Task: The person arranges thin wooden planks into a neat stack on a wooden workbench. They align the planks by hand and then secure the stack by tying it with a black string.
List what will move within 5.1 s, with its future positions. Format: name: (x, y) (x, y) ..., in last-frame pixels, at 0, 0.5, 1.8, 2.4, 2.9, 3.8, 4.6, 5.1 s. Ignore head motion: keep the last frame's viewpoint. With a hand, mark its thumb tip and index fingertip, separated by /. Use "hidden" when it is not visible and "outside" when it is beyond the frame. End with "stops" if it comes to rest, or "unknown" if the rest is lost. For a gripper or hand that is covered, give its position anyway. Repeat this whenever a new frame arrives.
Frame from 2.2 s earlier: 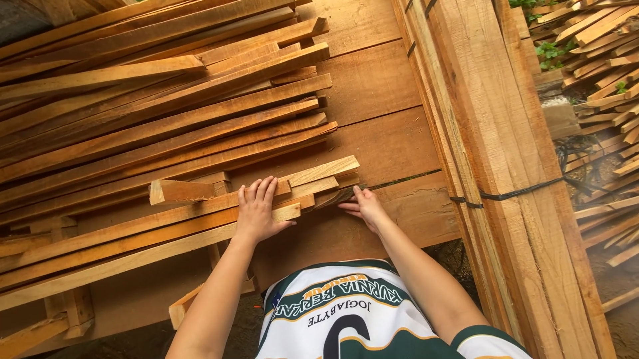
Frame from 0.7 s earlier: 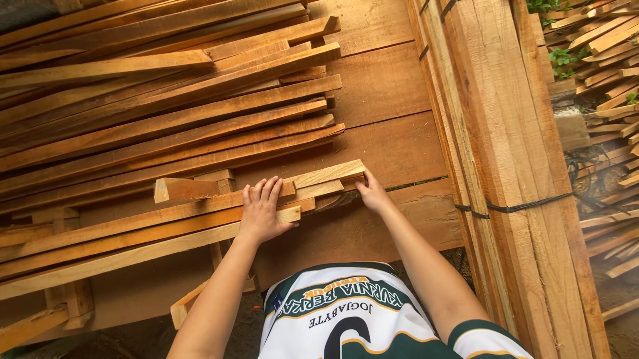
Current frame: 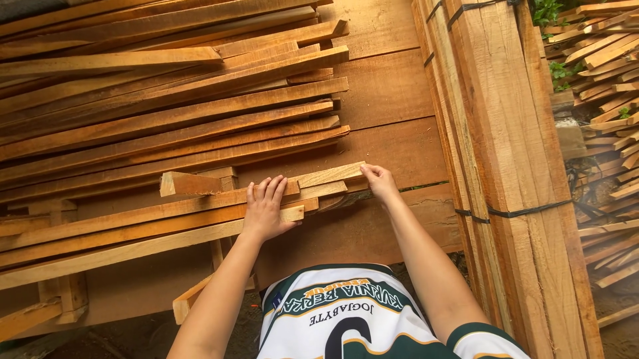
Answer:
left hand: (295, 226)/(285, 180) (298, 226)/(285, 178) (296, 214)/(283, 183) (293, 205)/(283, 181) (295, 211)/(281, 178) (301, 220)/(285, 177) (293, 213)/(285, 180) (300, 218)/(288, 177)
right hand: (360, 167)/(363, 168) (339, 187)/(347, 185) (365, 179)/(368, 179) (363, 179)/(366, 180) (363, 179)/(367, 179) (312, 208)/(320, 199) (315, 204)/(319, 202) (369, 182)/(370, 181)

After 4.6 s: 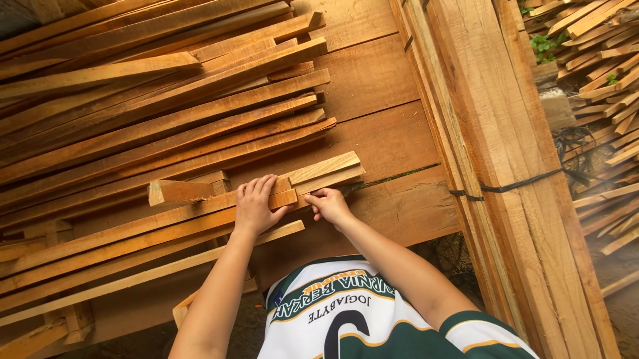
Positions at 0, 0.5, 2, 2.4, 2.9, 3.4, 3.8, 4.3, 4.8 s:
left hand: (287, 209)/(276, 176) (293, 213)/(278, 172) (291, 197)/(280, 170) (292, 186)/(287, 173) (347, 171)/(342, 157) (352, 170)/(347, 156) (273, 201)/(265, 187) (272, 207)/(260, 192) (278, 208)/(268, 195)
right hand: (308, 198)/(313, 196) (361, 171)/(363, 171) (359, 139)/(344, 150) (350, 148)/(344, 149) (347, 148)/(343, 149) (358, 151)/(346, 158) (356, 146)/(343, 154) (355, 141)/(352, 152) (359, 144)/(356, 151)

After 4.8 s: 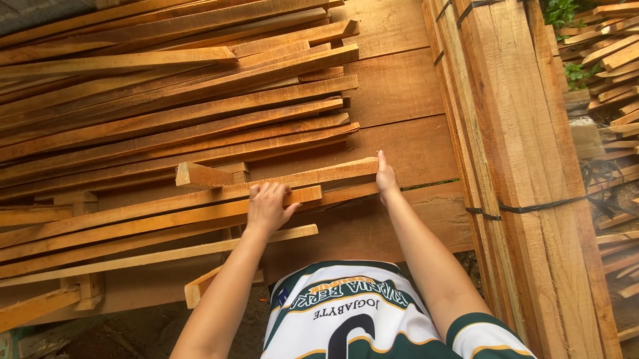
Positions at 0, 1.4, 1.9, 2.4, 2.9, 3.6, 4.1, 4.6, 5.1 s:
stack of thin wooden planks: (195, 215) (194, 208) (126, 217) (155, 202) (140, 207) stops
long pale wooden plank: (158, 256) (158, 256) (158, 256) (158, 256) (158, 256) (149, 238) (165, 234) (162, 231) (168, 220)
left hand: (295, 206)/(288, 191) (320, 188)/(312, 163) (213, 210)/(215, 202) (161, 209)/(142, 179) (151, 211)/(134, 188) (140, 237)/(128, 222) (132, 242)/(129, 232) (133, 234)/(133, 226) (134, 229)/(125, 217)
right hand: (382, 151)/(377, 159) (343, 170)/(342, 166) (199, 198)/(197, 191) (167, 207)/(167, 172) (153, 209)/(161, 179) (162, 241)/(157, 225) (176, 232)/(172, 220) (167, 225)/(173, 214) (188, 213)/(192, 202)

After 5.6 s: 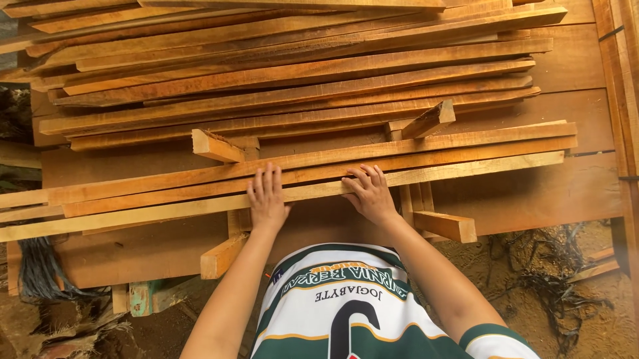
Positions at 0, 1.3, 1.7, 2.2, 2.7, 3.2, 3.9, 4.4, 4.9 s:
right hand: (345, 195)/(342, 179) (353, 198)/(348, 182) (333, 203)/(335, 169) (313, 146)/(340, 162) (308, 156)/(333, 157) (314, 175)/(317, 158) (305, 174)/(309, 156) (301, 164)/(306, 152) (293, 164)/(309, 157)

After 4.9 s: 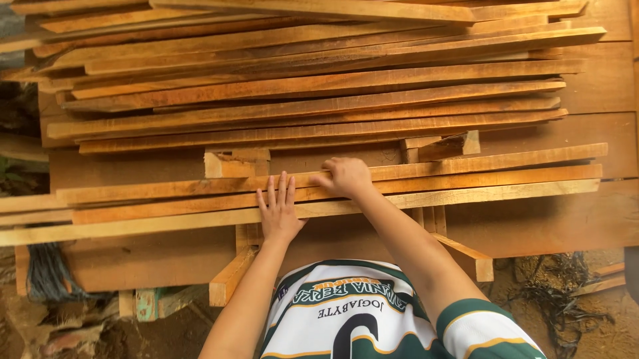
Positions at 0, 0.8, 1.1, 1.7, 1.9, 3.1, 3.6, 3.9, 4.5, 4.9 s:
left hand: (307, 217)/(292, 177) (307, 216)/(289, 177) (307, 215)/(290, 176) (303, 216)/(301, 171) (304, 216)/(301, 172) (313, 235)/(312, 237) (284, 193)/(293, 210) (296, 192)/(301, 203) (304, 186)/(303, 204) (292, 191)/(299, 203)
right hand: (311, 178)/(327, 170) (313, 187)/(317, 172) (314, 188)/(319, 170) (345, 214)/(338, 167) (345, 214)/(338, 167) (323, 192)/(341, 163) (320, 183)/(337, 175) stops

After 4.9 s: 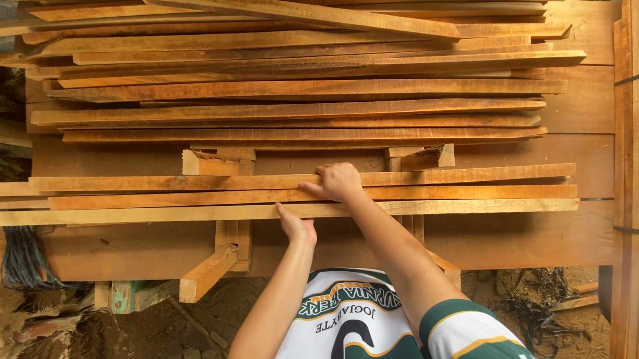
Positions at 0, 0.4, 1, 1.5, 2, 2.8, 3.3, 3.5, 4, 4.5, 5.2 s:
stack of thin wooden planks: (294, 196) (297, 193) (291, 197) (293, 216) (304, 220) (325, 217) (330, 211) (320, 209) (289, 219) (197, 227) (193, 223)
long pale wooden plank: (284, 211) (288, 209) (284, 212) (287, 230) (296, 233) (317, 233) (324, 226) (315, 225) (283, 235) (189, 240) (186, 238)
left hand: (274, 193)/(283, 206) (274, 190)/(284, 204) (267, 183)/(281, 194) (276, 204)/(291, 214) (289, 204)/(299, 221) (405, 200)/(370, 199) (404, 197)/(371, 200) (385, 186)/(368, 180) (257, 281)/(268, 289) (128, 217)/(155, 229) (162, 225)/(182, 221)
right hand: (305, 187)/(320, 178) (303, 183)/(324, 176) (305, 195)/(325, 184) (312, 210)/(330, 201) (312, 202)/(324, 186) (420, 211)/(400, 207) (426, 199)/(404, 210) (420, 197)/(397, 203) (303, 224)/(301, 217) (161, 205)/(190, 203) (164, 207)/(184, 208)

